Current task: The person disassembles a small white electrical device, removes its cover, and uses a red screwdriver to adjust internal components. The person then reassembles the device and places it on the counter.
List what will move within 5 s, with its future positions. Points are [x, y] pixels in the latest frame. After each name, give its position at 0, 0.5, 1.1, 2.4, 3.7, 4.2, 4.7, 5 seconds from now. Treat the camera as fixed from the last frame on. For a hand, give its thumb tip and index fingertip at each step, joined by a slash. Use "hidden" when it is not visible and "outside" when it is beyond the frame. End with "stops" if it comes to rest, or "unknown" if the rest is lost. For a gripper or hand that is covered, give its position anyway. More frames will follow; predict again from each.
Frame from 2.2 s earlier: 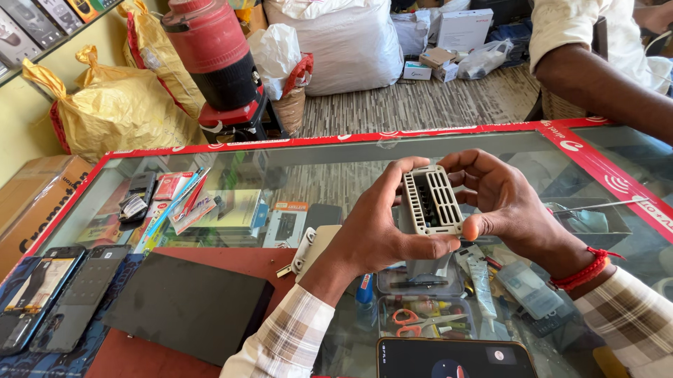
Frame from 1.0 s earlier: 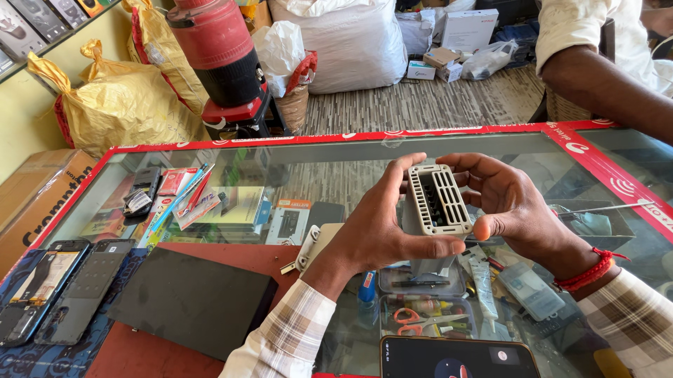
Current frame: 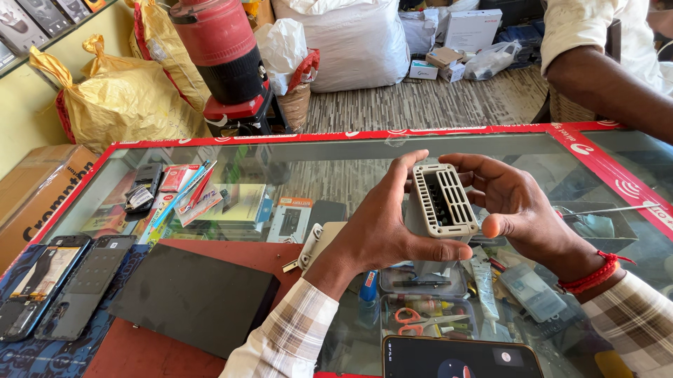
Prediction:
red-handled screwdriver: [577, 213] [577, 213] [577, 213] [577, 213] [500, 191] [490, 190] [490, 182] [511, 163]
left hand: [466, 262]/[424, 152] [429, 200]/[404, 136] [324, 171]/[321, 173] [282, 183]/[279, 183] [291, 244]/[290, 235] [291, 244]/[289, 239] [291, 206]/[288, 206] [442, 161]/[443, 157]
right hand: [497, 225]/[446, 161] [490, 206]/[446, 163] [513, 175]/[484, 153] [585, 120]/[547, 151] [486, 205]/[482, 189] [481, 206]/[470, 191] [481, 198]/[470, 187] [490, 185]/[484, 170]

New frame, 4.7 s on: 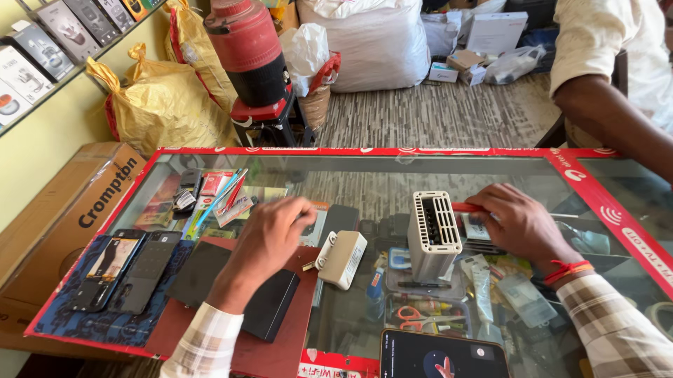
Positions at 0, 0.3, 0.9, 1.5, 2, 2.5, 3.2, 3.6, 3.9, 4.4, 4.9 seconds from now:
red-handled screwdriver: [476, 208] [491, 195] [489, 188] [489, 187] [488, 187] [496, 177] [543, 76] [476, 88] [484, 102] [459, 92] [455, 90]
left hand: [310, 214]/[308, 213] [436, 190]/[437, 187] [466, 250]/[463, 245] [456, 259]/[454, 251] [455, 258]/[456, 249] [449, 263]/[459, 218] [462, 271]/[446, 190] stops
right hand: [480, 213]/[470, 202] [488, 202]/[483, 188] [486, 203]/[484, 187] [487, 202]/[482, 187] [488, 202]/[481, 188] [496, 192]/[491, 178] [604, 105]/[586, 107] [554, 111]/[533, 87] [538, 124]/[521, 95] [533, 125]/[544, 59] [527, 121]/[540, 58]

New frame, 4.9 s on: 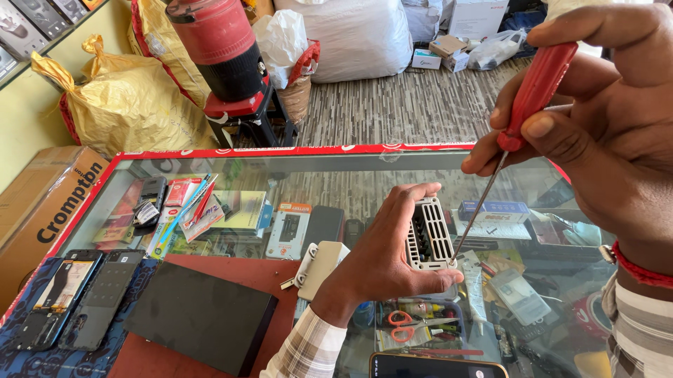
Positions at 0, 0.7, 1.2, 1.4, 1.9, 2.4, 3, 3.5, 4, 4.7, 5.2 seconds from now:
red-handled screwdriver: [512, 136] [497, 158] [501, 161] [483, 173] [490, 163] [499, 155] [507, 137] [497, 147] [488, 157] [483, 161] [492, 174]
right hand: [532, 118]/[547, 41] [512, 129]/[516, 67] [521, 130]/[512, 84] [492, 149]/[495, 93] [506, 132]/[507, 80] [516, 123]/[524, 68] [527, 95]/[511, 52] [503, 118]/[518, 57] [485, 134]/[500, 63] [507, 141]/[499, 79] [480, 176]/[480, 99]

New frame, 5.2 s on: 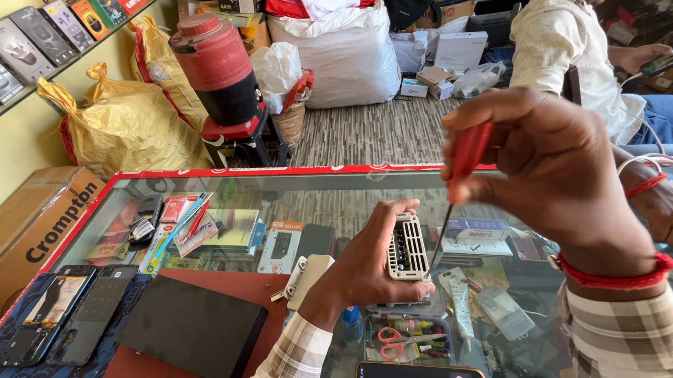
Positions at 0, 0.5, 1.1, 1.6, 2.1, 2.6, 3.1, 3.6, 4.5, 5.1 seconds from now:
red-handled screwdriver: [457, 187] [443, 173] [469, 223] [462, 260] [461, 260] [464, 261] [468, 254] [457, 199] [432, 189] [423, 192]
left hand: [431, 294]/[416, 203] [429, 294]/[415, 203] [430, 294]/[416, 203] [430, 292]/[414, 201] [430, 296]/[416, 201] [432, 293]/[418, 200] [432, 301]/[416, 198] [417, 303]/[394, 196] [420, 301]/[397, 213] [423, 301]/[399, 214]
right hand: [448, 189]/[444, 123] [447, 169]/[434, 94] [442, 252]/[441, 241] [434, 281]/[427, 273] [436, 277]/[435, 269] [436, 280]/[436, 272] [439, 268]/[442, 265] [422, 222]/[425, 217] [406, 214]/[406, 211] [403, 213]/[412, 208]

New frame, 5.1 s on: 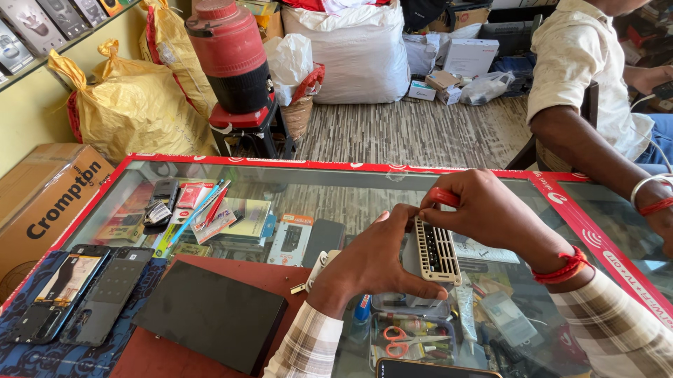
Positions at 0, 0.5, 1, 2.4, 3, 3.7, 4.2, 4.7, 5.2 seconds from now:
left hand: [441, 303]/[417, 216] [446, 305]/[419, 209] [442, 305]/[414, 218] [442, 309]/[418, 225] [443, 306]/[412, 233] [443, 309]/[414, 227] stops

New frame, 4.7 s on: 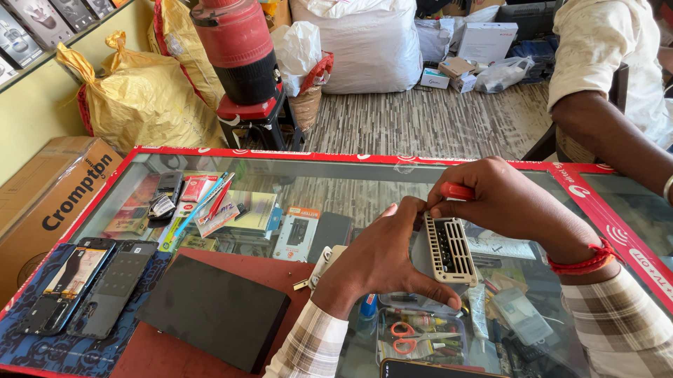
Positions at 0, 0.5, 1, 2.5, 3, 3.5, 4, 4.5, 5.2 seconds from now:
red-handled screwdriver: [457, 191] [460, 192] [458, 192] [529, 135] [530, 134] [535, 133] [531, 139] [532, 136] [473, 106]
right hand: [430, 215]/[429, 201] [433, 214]/[430, 200] [432, 214]/[431, 202] [563, 113]/[567, 107] [565, 112]/[569, 98] [570, 113]/[574, 97] [565, 122]/[573, 98] [561, 120]/[574, 95] [480, 82]/[497, 18]

